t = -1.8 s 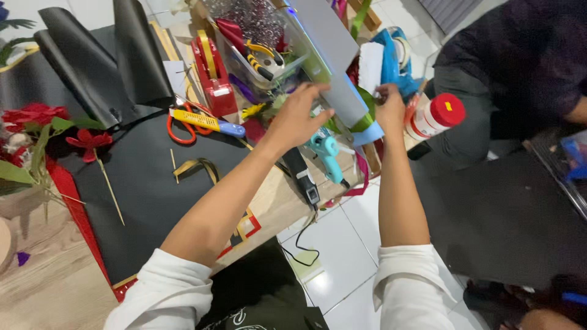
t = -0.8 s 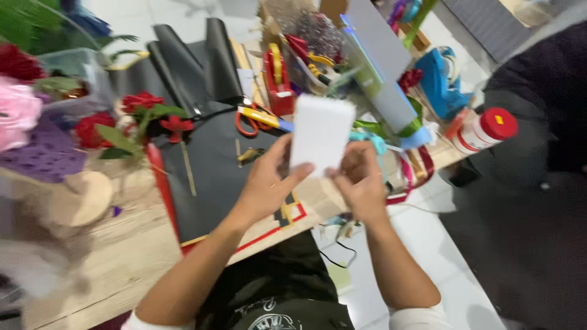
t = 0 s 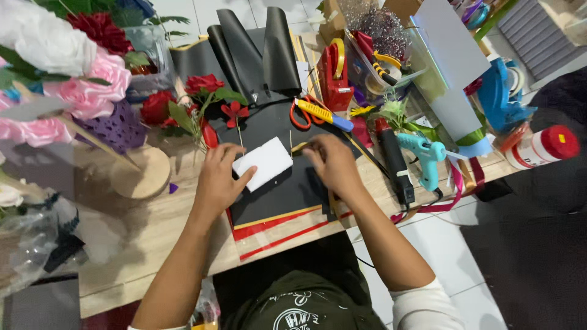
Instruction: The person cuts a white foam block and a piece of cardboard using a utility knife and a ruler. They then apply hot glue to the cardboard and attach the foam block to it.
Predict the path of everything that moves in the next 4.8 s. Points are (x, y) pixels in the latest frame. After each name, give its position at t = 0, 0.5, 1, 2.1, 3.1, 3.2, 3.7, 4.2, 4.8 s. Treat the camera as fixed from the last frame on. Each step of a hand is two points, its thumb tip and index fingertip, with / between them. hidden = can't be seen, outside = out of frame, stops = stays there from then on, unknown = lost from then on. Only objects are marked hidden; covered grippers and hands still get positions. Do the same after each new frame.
white foam block: (263, 163) (270, 174) (265, 175) (272, 170) (276, 175) stops
yellow and blue utility knife: (324, 114) (315, 107) (332, 138) (340, 152) (342, 160) stops
metal ruler: hidden hidden hidden hidden (470, 108) (490, 128) (415, 132) (258, 159) (270, 170)
left hand: (254, 167)/(245, 150) (268, 206)/(264, 161) (266, 202)/(260, 159) (275, 204)/(266, 151) (365, 196)/(366, 183) (362, 194)/(364, 182) (364, 199)/(362, 163) (258, 159)/(254, 156) (279, 187)/(266, 153)
right hand: (303, 153)/(310, 142) (323, 122)/(328, 108) (332, 153)/(333, 151) (336, 158)/(346, 150) (504, 150)/(496, 152) (540, 169)/(526, 177) (525, 221)/(522, 232) (295, 242)/(300, 249) (298, 240)/(299, 251)

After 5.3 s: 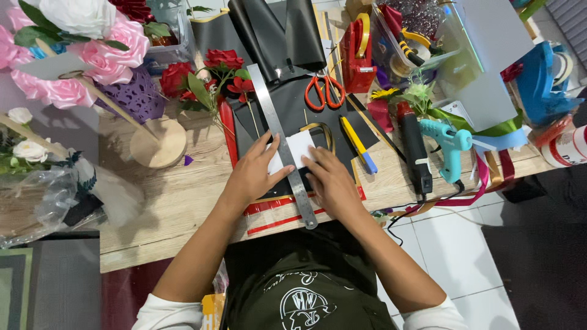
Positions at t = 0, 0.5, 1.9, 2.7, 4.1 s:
yellow and blue utility knife: (359, 145) (359, 145) (345, 148) (320, 154) (285, 166)
right hand: (309, 174)/(301, 159) (301, 176)/(302, 158) (350, 161)/(337, 149) (321, 168)/(326, 158) (308, 177)/(302, 162)

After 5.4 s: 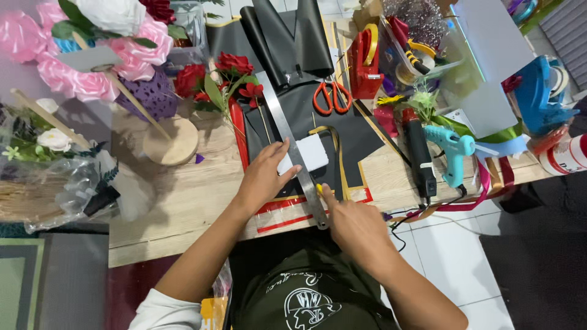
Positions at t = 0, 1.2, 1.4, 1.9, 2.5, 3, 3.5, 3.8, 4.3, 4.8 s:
white foam block: (303, 156) (297, 150) (299, 153) (305, 162) (299, 151) (293, 148) (296, 159) (296, 158) (297, 158) (301, 158)
yellow and blue utility knife: (321, 191) (369, 168) (369, 168) (369, 168) (369, 168) (369, 168) (369, 168) (361, 157) (378, 157) (365, 156)
metal ruler: (293, 150) (331, 132) (328, 129) stops
left hand: (298, 170)/(289, 141) (291, 175)/(286, 132) (292, 177)/(292, 135) (301, 186)/(294, 140) (293, 168)/(289, 136) (277, 146)/(281, 131) (309, 184)/(299, 139) (302, 178)/(297, 138) stops
right hand: (340, 220)/(328, 190) (350, 168)/(347, 164) (339, 163)/(347, 151) (325, 153)/(315, 148) (309, 158)/(313, 148) (303, 156)/(307, 146) (302, 161)/(310, 159) (353, 164)/(369, 150) (359, 166)/(362, 154) (338, 181)/(337, 158)

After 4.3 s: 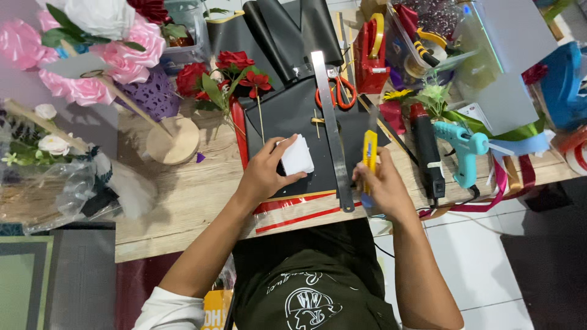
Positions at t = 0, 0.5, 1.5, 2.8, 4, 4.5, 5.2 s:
white foam block: (295, 157) (299, 157) (296, 157) (299, 155) (280, 141) (290, 156) (285, 152)
yellow and blue utility knife: (369, 159) (343, 162) (318, 155) (322, 174) (362, 148) (363, 158) (363, 158)
left hand: (302, 177)/(296, 136) (303, 176)/(297, 137) (305, 176)/(297, 136) (304, 174)/(296, 135) (289, 161)/(272, 124) (297, 174)/(287, 138) (291, 172)/(284, 134)
right hand: (360, 165)/(364, 152) (336, 181)/(336, 156) (324, 187)/(319, 159) (332, 206)/(327, 178) (364, 176)/(367, 148) (304, 145)/(303, 133) (321, 138)/(329, 128)

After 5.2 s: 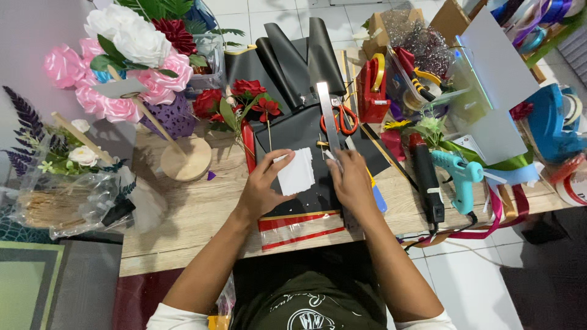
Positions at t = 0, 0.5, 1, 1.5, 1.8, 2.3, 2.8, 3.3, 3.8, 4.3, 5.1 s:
white foam block: (294, 171) (296, 177) (292, 166) (296, 163) (288, 166) (292, 176) (287, 164) (291, 148) (285, 141) (282, 134) (282, 129)
small white foam scrap: hidden (314, 155) (327, 158) stops
left hand: (299, 192)/(295, 155) (302, 195)/(297, 160) (298, 185)/(293, 149) (295, 181)/(272, 135) (296, 169)/(290, 162) (298, 181)/(293, 172) (297, 167)/(288, 156) (301, 146)/(294, 144) (293, 146)/(284, 139) (283, 149)/(279, 119) (289, 143)/(276, 118)
right hand: (328, 160)/(334, 152) (318, 151)/(309, 159) (293, 173)/(305, 141) (307, 163)/(305, 142) (297, 171)/(301, 145) (299, 200)/(288, 157) (328, 151)/(327, 121) (374, 93)/(374, 97) (371, 108)/(376, 109) (300, 131)/(302, 107) (294, 135)/(304, 114)

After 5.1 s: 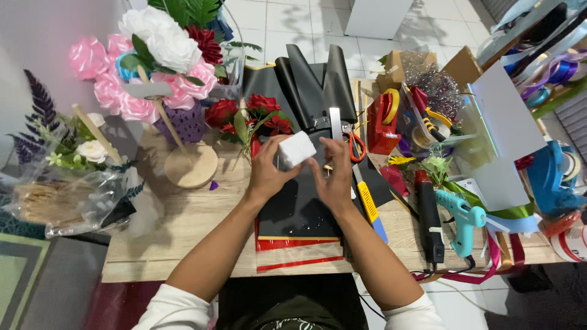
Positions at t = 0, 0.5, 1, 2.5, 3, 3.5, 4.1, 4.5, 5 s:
white foam block: (296, 149) (301, 158) (300, 153) (301, 157) (304, 159) (305, 160) (306, 160) (293, 151) (299, 153)
left hand: (301, 163)/(292, 137) (306, 175)/(297, 151) (300, 167)/(289, 131) (302, 172)/(293, 150) (304, 173)/(297, 150) (305, 175)/(297, 152) (305, 174)/(298, 150) (299, 168)/(281, 140) (295, 167)/(295, 148)
right hand: (309, 157)/(321, 138) (304, 165)/(294, 147) (307, 169)/(326, 129) (400, 148)/(409, 147) (408, 146)/(406, 150) (402, 142)/(404, 146) (369, 146)/(373, 144) (338, 143)/(338, 141) (307, 156)/(307, 158)

